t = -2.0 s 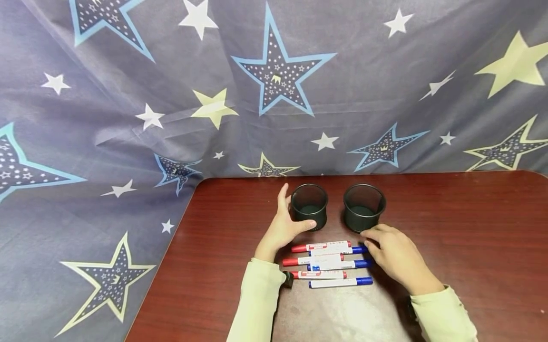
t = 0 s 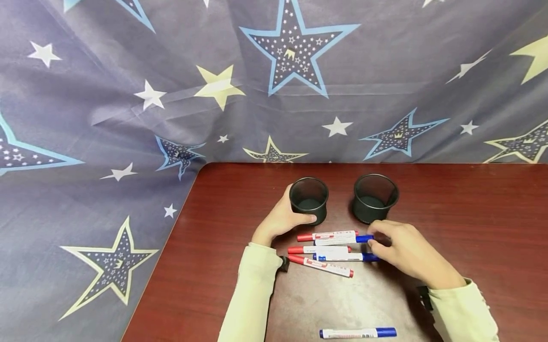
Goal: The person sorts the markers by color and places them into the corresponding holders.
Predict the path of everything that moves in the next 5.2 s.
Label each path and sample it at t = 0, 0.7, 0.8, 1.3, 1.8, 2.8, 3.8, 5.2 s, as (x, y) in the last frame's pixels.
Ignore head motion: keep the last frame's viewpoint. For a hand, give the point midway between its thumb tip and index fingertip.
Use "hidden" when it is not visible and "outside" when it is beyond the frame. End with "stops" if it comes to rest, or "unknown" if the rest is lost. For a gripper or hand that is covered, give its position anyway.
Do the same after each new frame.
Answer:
blue-capped white marker: (344, 240) (363, 235) (368, 234) (340, 181) (308, 186) (305, 191) stops
right hand: (360, 239) (362, 226) (361, 222) (332, 170) (298, 171) (295, 182) (300, 173) (365, 261)

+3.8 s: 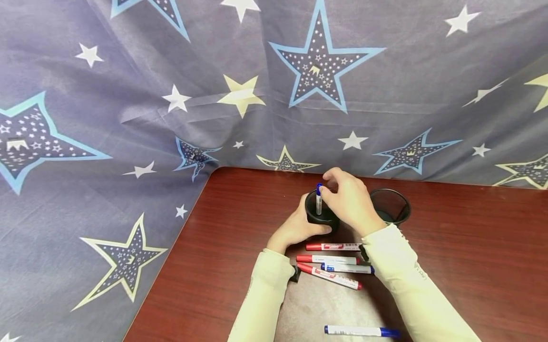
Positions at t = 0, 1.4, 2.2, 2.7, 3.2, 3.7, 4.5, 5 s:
blue-capped white marker: (348, 269) (353, 271) (361, 273) (383, 255) (356, 204) (339, 189) (329, 202) (329, 201)
right hand: (315, 182) (374, 273) (382, 279) (374, 247) (352, 194) (333, 176) (320, 190) (322, 187)

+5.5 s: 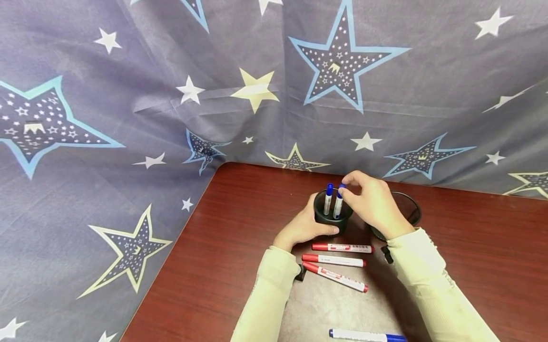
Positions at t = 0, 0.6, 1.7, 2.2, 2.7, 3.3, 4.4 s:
blue-capped white marker: (367, 336) (367, 336) (367, 336) (367, 336) (366, 337) (365, 336) (373, 319)
right hand: (334, 186) (345, 191) (397, 337) (387, 341) outside outside (389, 316)

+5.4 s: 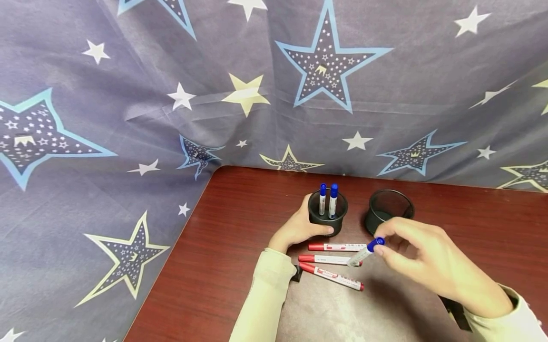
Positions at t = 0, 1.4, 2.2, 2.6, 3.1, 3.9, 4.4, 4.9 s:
blue-capped white marker: (366, 252) (329, 207) stops
right hand: (369, 247) (322, 200) (319, 203) (319, 201) (320, 199) (396, 201) (383, 215) (380, 215)

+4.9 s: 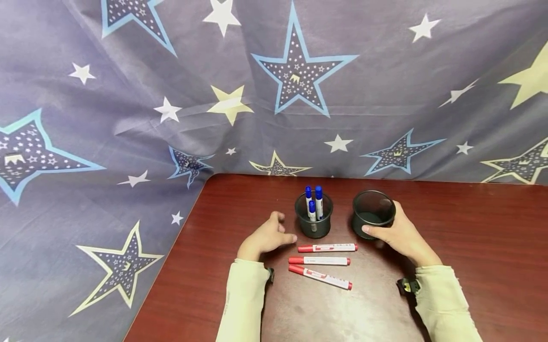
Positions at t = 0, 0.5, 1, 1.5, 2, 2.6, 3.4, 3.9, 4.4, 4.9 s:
red-capped white marker: (319, 260) (322, 265) (324, 266) (322, 263) (315, 261) (312, 243) (379, 198) (373, 203) (370, 200) (374, 217)
left hand: (285, 228) (282, 258) (287, 259) (284, 259) (284, 251) (306, 232) (370, 185) stops

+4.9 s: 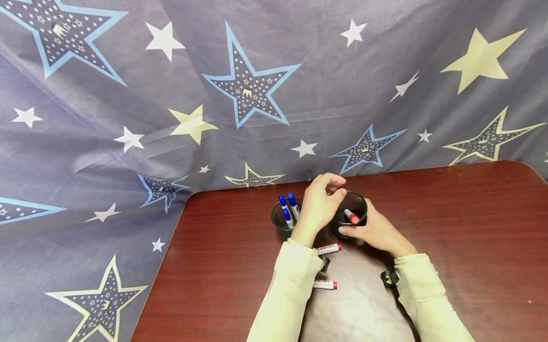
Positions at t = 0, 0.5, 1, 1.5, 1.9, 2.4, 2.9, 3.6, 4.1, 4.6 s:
red-capped white marker: (324, 250) (324, 250) (313, 252) (317, 249) (320, 250) (308, 252) (318, 220) (338, 207) (340, 212) (345, 216)
left hand: (337, 185) (315, 243) (278, 260) (283, 256) (287, 250) (300, 242) (304, 209) (331, 201) (333, 210) (334, 219)

